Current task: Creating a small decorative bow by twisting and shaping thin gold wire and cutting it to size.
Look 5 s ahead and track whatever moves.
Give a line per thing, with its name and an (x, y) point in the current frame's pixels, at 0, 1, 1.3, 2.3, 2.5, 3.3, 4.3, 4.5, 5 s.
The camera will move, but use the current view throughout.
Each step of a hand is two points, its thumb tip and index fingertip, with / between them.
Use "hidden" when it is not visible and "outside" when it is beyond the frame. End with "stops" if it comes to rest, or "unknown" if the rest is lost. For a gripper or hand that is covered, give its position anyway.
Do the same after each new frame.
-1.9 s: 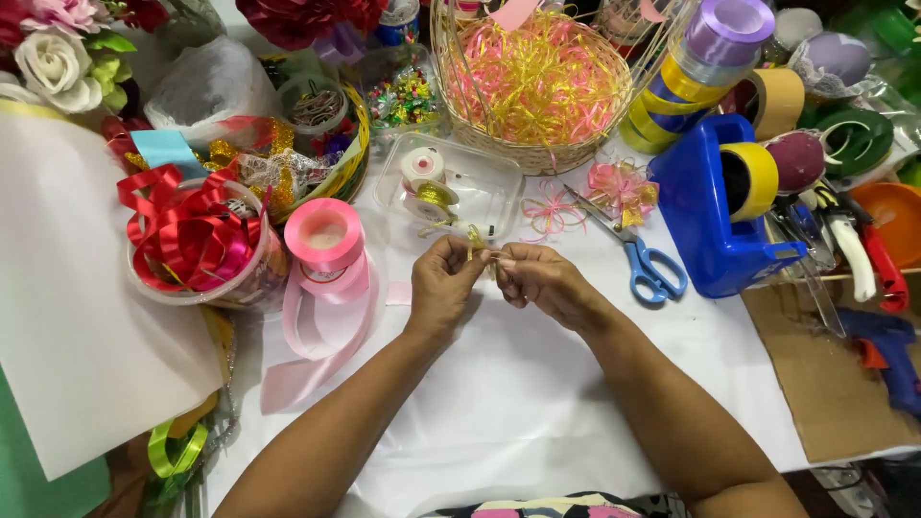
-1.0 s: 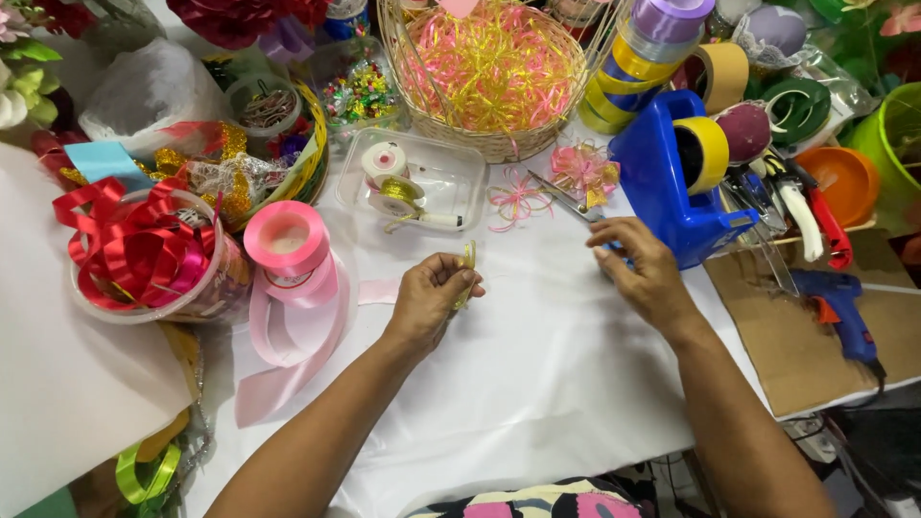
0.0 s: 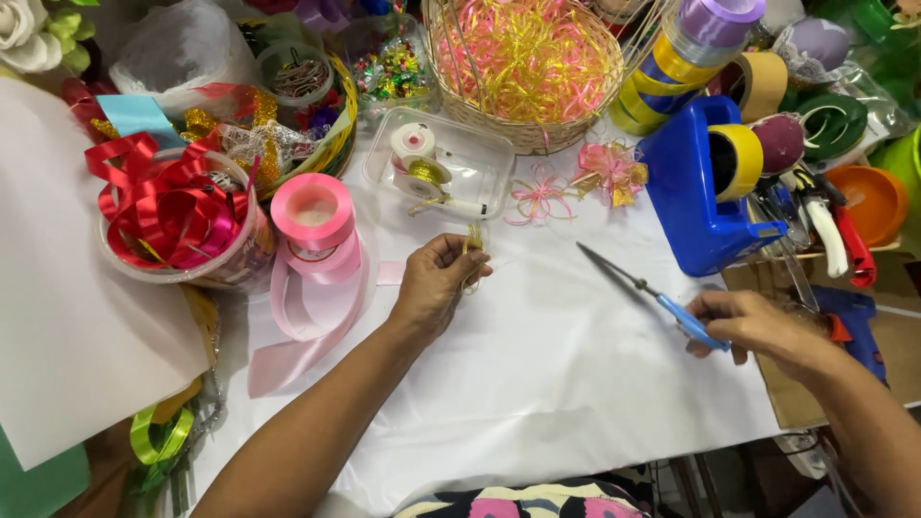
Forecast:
gold wire bow: (473, 248) (472, 241) (470, 241) (473, 244) (473, 244) (466, 244) (505, 212) (501, 204) (487, 208)
blue-handled scissors: (659, 296) (527, 345) (518, 338) (522, 335) (521, 333) (593, 281) (605, 232) (639, 251) (639, 251)
left hand: (484, 252)/(476, 251) (479, 249)/(475, 242) (476, 246)/(470, 239) (477, 249)/(474, 243) (476, 248)/(473, 242) (472, 241)/(465, 233) (501, 198)/(497, 187) (493, 190)/(489, 179) (485, 186)/(479, 184)
right hand: (705, 339)/(687, 336) (564, 389)/(534, 390) (545, 386)/(530, 385) (550, 381)/(533, 383) (547, 380)/(538, 381) (605, 333)/(602, 323) (603, 239)/(601, 231) (512, 212)/(515, 210) (494, 211)/(495, 210)

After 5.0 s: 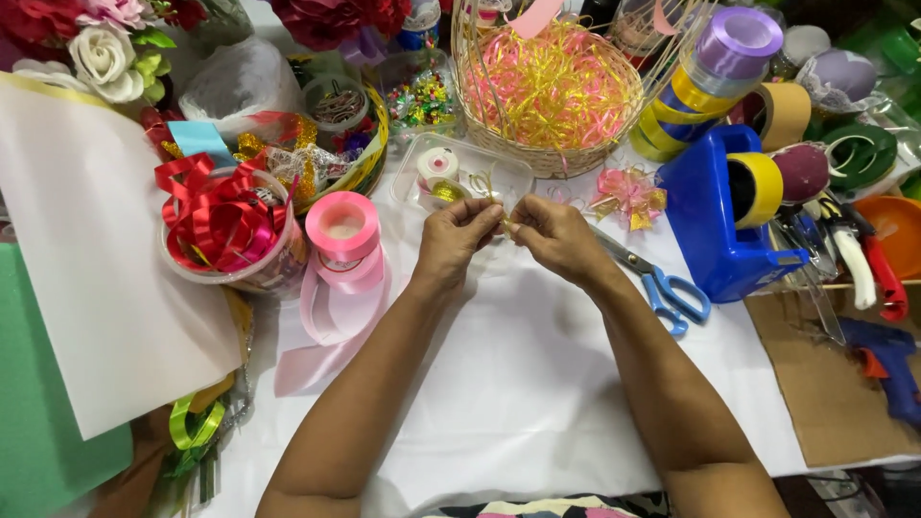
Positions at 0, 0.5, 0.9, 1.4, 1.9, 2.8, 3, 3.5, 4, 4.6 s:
left hand: (503, 205)/(498, 203) (502, 210)/(494, 209) (493, 216)/(489, 215) (493, 220)/(494, 219) (497, 230)/(493, 225) (505, 231)/(501, 226) (500, 229)/(500, 221) (505, 233)/(495, 208) (504, 244)/(499, 208) (491, 220)/(500, 203)
right hand: (511, 229)/(512, 228) (513, 227)/(511, 226) (514, 224)/(514, 224) (517, 232)/(522, 226) (532, 224)/(532, 219) (525, 230)/(514, 209) (513, 229)/(504, 214) (506, 230)/(501, 229) (508, 236)/(505, 234) (502, 237)/(497, 237)

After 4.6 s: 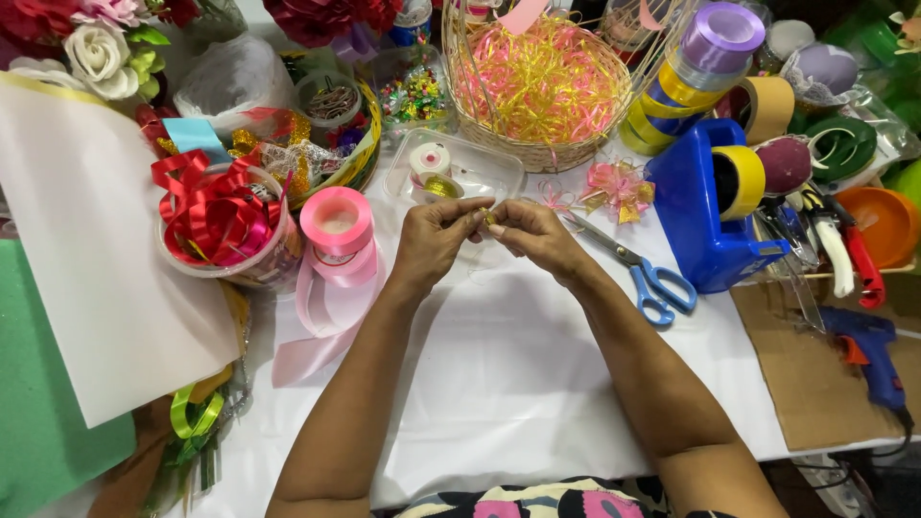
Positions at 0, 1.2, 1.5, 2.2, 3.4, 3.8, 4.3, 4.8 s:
left hand: (481, 213)/(489, 197) (485, 208)/(486, 183) (484, 208)/(485, 184) (482, 210)/(492, 207) (499, 227)/(496, 219) (494, 229)/(498, 228) (493, 226)/(493, 222) (486, 221)/(490, 219)
right hand: (491, 230)/(487, 230) (505, 209)/(500, 215) (502, 210)/(496, 213) (508, 209)/(502, 210) (498, 212)/(497, 211) (499, 216)/(499, 215) (492, 213)/(491, 212) (514, 205)/(503, 194)

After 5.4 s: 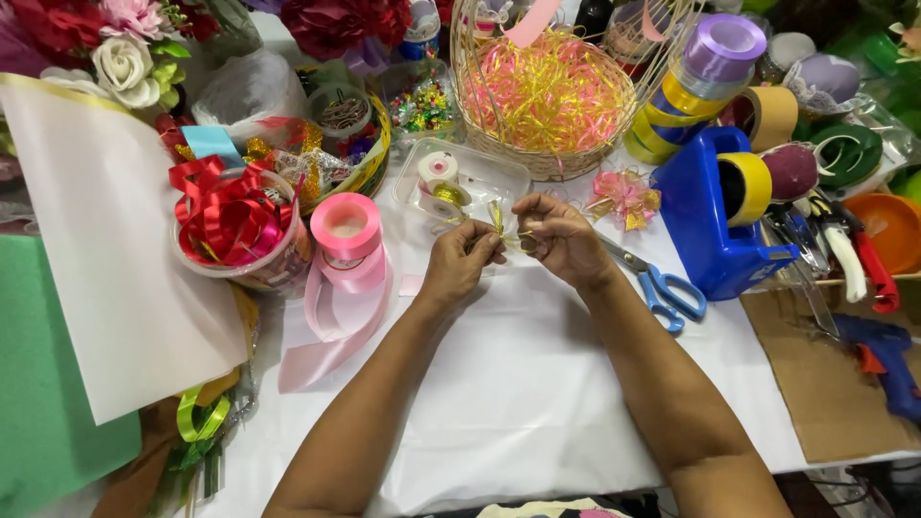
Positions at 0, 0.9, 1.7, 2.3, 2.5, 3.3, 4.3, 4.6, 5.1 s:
left hand: (497, 235)/(500, 234) (499, 229)/(503, 229) (507, 231)/(506, 230) (508, 234)/(502, 233) (507, 231)/(504, 229) (493, 224)/(491, 221) (486, 216)/(488, 210) (474, 212)/(477, 204) (497, 228)/(487, 241)
right hand: (531, 226)/(517, 207) (522, 218)/(505, 202) (506, 218)/(501, 214) (500, 221)/(497, 214) (507, 219)/(506, 214) (516, 233)/(515, 225) (521, 225)/(519, 218) (532, 220)/(531, 212) (539, 213)/(535, 223)

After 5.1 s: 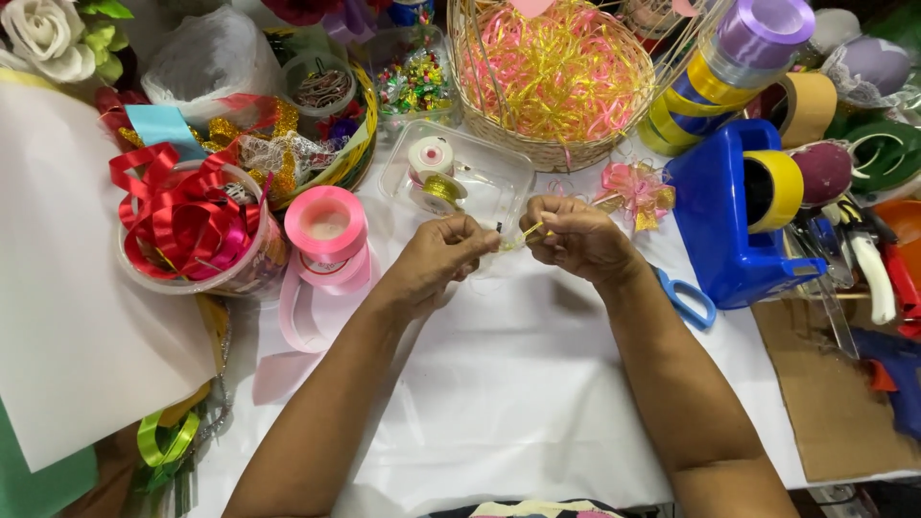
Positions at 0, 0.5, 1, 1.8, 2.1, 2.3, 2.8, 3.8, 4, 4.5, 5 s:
gold wire bow: (514, 240) (508, 228) (508, 225) (511, 245) (505, 243) (506, 246) (511, 231) (505, 259) (502, 257) (493, 247) (484, 239)
left hand: (497, 234)/(485, 247) (472, 211)/(471, 231) (464, 207)/(466, 228) (481, 225)/(462, 240) (473, 221)/(456, 237) (475, 226)/(456, 241) (479, 211)/(486, 222) (503, 258)/(503, 249) (504, 252)/(502, 252) (495, 240)/(492, 240) (486, 236)/(484, 238)
right hand: (544, 217)/(540, 227) (546, 210)/(550, 222) (558, 210)/(558, 224) (544, 209)/(557, 237) (543, 207)/(555, 237) (542, 207)/(553, 238) (561, 208)/(553, 221) (527, 228)/(514, 204) (530, 227)/(525, 207) (517, 248)/(513, 232) (505, 224)/(475, 213)

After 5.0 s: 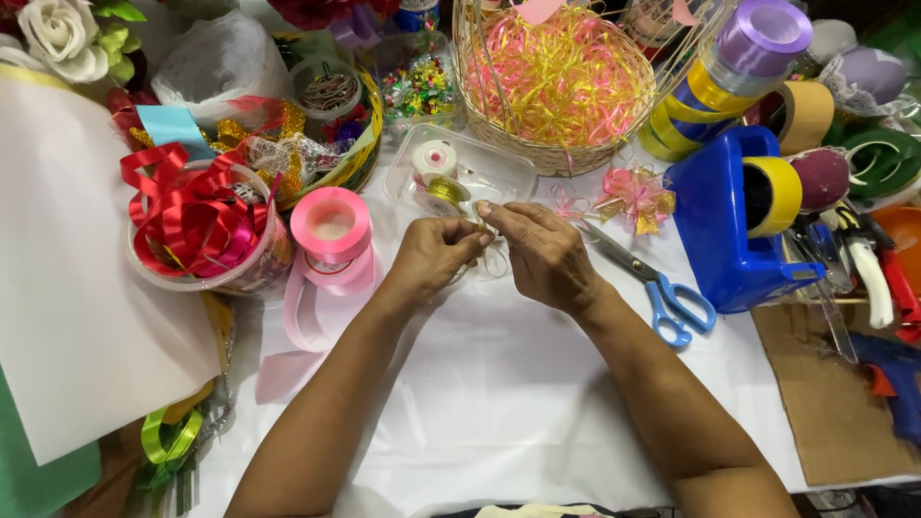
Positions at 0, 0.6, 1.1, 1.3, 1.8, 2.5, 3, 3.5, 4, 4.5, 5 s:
gold wire bow: (486, 240) (487, 237) (482, 234) (479, 232) (487, 235) (509, 256) (505, 262) (501, 233) (499, 229) (500, 232) (505, 226)
left hand: (489, 238)/(486, 239) (490, 229)/(484, 233) (478, 214)/(477, 224) (478, 210)/(476, 219) (490, 220)/(485, 228) (513, 260)/(511, 255) (520, 251)/(506, 264) (494, 225)/(494, 226) (490, 226)/(486, 202) (493, 238)/(489, 204) (499, 243)/(503, 225)
right hand: (508, 225)/(478, 214) (523, 210)/(512, 202) (527, 208)/(506, 203) (496, 234)/(497, 233) (520, 214)/(513, 200) (510, 235)/(507, 239) (523, 206)/(510, 214) (512, 220)/(507, 223) (504, 232)/(503, 225) (503, 228)/(502, 230) (511, 222)/(510, 227)

